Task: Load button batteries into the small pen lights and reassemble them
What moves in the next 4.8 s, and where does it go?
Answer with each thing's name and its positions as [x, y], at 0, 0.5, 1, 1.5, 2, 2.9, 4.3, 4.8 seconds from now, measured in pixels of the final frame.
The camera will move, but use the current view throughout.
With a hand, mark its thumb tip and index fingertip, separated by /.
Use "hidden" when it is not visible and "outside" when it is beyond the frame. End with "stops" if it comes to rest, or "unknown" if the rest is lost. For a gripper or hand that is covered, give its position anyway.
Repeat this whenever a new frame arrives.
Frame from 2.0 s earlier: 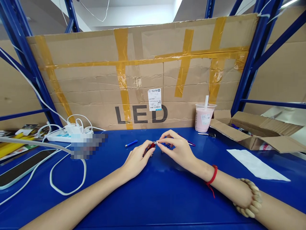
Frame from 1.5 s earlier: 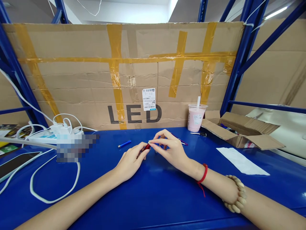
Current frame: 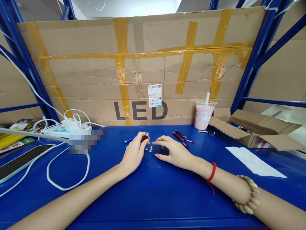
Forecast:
red pen light barrel: [144, 137] [148, 144] [148, 141] [150, 142] [151, 146] [151, 145] [149, 151] [150, 146]
silver button battery: hidden hidden hidden [154, 157] [155, 141] hidden hidden hidden
silver button battery: hidden hidden hidden hidden hidden hidden [161, 149] [157, 141]
left hand: [148, 139]/[149, 140] [151, 143]/[154, 144] [152, 143]/[154, 136] [153, 144]/[153, 138] [156, 147]/[156, 148] [156, 145]/[156, 147] [158, 148]/[154, 154] [156, 146]/[154, 151]
right hand: [156, 153]/[151, 145] [155, 158]/[149, 155] [156, 156]/[154, 154] [155, 158]/[155, 157] [158, 141]/[155, 140] [162, 149]/[159, 149] [162, 148]/[163, 149] [160, 140]/[157, 140]

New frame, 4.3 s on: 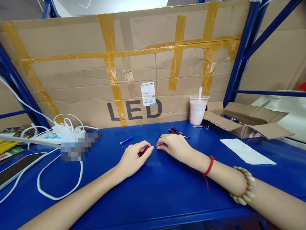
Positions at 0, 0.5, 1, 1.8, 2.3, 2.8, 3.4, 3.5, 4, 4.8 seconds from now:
red pen light barrel: [144, 150] [145, 146] [147, 147] [152, 157] [150, 153] [149, 151] [145, 146] [146, 147] stops
silver button battery: [157, 148] [151, 140] [151, 145] [156, 157] hidden hidden [149, 145] [150, 145] stops
left hand: [153, 147]/[150, 153] [151, 145]/[149, 150] [151, 147]/[153, 150] [154, 158]/[156, 161] [153, 155]/[156, 158] [152, 151]/[157, 154] [149, 146]/[151, 149] [149, 146]/[151, 149] [149, 146]/[151, 150] [151, 148]/[153, 150]
right hand: [158, 146]/[159, 148] [154, 138]/[152, 139] [153, 144]/[152, 146] [156, 155]/[160, 161] [152, 152]/[160, 162] [150, 152]/[157, 160] [153, 148]/[151, 144] stops

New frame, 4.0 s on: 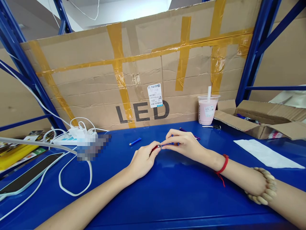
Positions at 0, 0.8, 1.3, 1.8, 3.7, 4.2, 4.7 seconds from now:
red pen light barrel: [156, 148] [156, 149] [156, 146] [158, 148] [164, 150] [159, 147] [154, 144]
left hand: [159, 147]/[160, 151] [161, 149]/[163, 151] [159, 147]/[162, 148] [159, 149]/[164, 151] [161, 156]/[165, 150] [150, 145]/[155, 143] [152, 148]/[155, 145]

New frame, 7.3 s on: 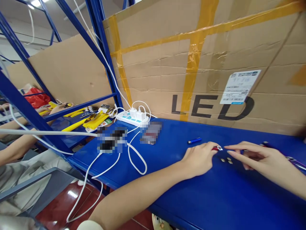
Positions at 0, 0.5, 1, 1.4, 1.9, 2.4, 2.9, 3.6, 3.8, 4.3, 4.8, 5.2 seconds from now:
red pen light barrel: [216, 148] [213, 149] [215, 149] [215, 148] [219, 148] [227, 155] [218, 147] [215, 149] [211, 147] [207, 148] [210, 149] [214, 152]
red pen light cap: hidden [253, 152] [253, 152] [253, 152] [253, 152] [253, 152] [253, 152] [246, 154] [246, 142] [226, 154] [224, 153] [233, 161]
blue pen light cap: hidden [250, 157] [250, 157] [247, 159] [247, 159] [243, 161] stops
left hand: [215, 151]/[221, 148] [215, 150]/[219, 150] [218, 151]/[222, 150] [218, 150]/[222, 148] [225, 151]/[229, 149] [237, 157]/[235, 157] [227, 147]/[225, 149] [221, 149]/[222, 151] [218, 148]/[216, 151] [227, 153]/[212, 154] [221, 150]/[215, 156] [220, 155]/[218, 160]
right hand: [229, 154]/[225, 150] [260, 146]/[258, 147] [251, 159]/[252, 159] [256, 162]/[253, 161] [254, 163]/[252, 161] [254, 165]/[250, 166] [257, 146]/[258, 149] [258, 158]/[255, 158] [252, 148]/[251, 149] [235, 160]/[230, 160] [232, 158]/[229, 154] [227, 164]/[220, 158]

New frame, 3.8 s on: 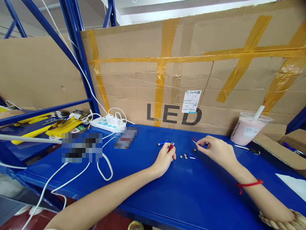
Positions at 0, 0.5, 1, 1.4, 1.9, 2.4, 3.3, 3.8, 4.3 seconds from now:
red pen light barrel: [171, 147] [167, 147] [169, 148] [172, 150] [173, 150] [174, 150] [178, 153] [193, 139] [210, 147]
red pen light cap: [195, 141] [181, 151] [180, 151] [184, 156] [185, 158] [185, 145] [186, 155] [204, 140] [217, 152]
left hand: [175, 147]/[174, 150] [180, 150]/[171, 152] [176, 148]/[172, 153] [176, 152]/[174, 157] [177, 152]/[174, 157] [181, 151]/[176, 154] [181, 154]/[183, 154] [178, 157]/[176, 141] [175, 156]/[179, 158]
right hand: [197, 145]/[198, 146] [185, 155]/[184, 156] [183, 154]/[183, 151] [180, 158]/[177, 155] [180, 159]/[178, 156] [187, 149]/[183, 145] [180, 155]/[175, 141] [200, 138]/[197, 139] [215, 152]/[217, 152]

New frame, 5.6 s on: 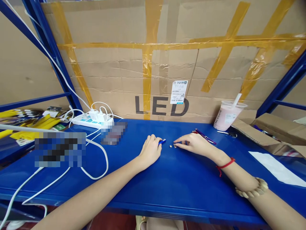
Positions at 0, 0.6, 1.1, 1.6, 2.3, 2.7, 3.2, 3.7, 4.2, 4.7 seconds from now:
silver button battery: hidden hidden hidden [170, 148] [171, 137] [170, 136] [170, 137] [169, 140] hidden hidden
left hand: [160, 144]/[162, 141] [163, 140]/[161, 145] [164, 139]/[162, 145] [167, 141]/[164, 148] [168, 142]/[169, 144] [168, 142]/[169, 145] [168, 142]/[169, 146] [167, 142]/[170, 145] [164, 137]/[166, 137] [168, 140]/[167, 142]
right hand: [176, 144]/[174, 144] [171, 148]/[169, 146] [171, 147]/[171, 147] [170, 148]/[171, 147] [173, 138]/[170, 137] [173, 138]/[170, 137] [172, 139]/[169, 139] [172, 143]/[168, 143] [171, 143]/[170, 138] [170, 147]/[172, 147]

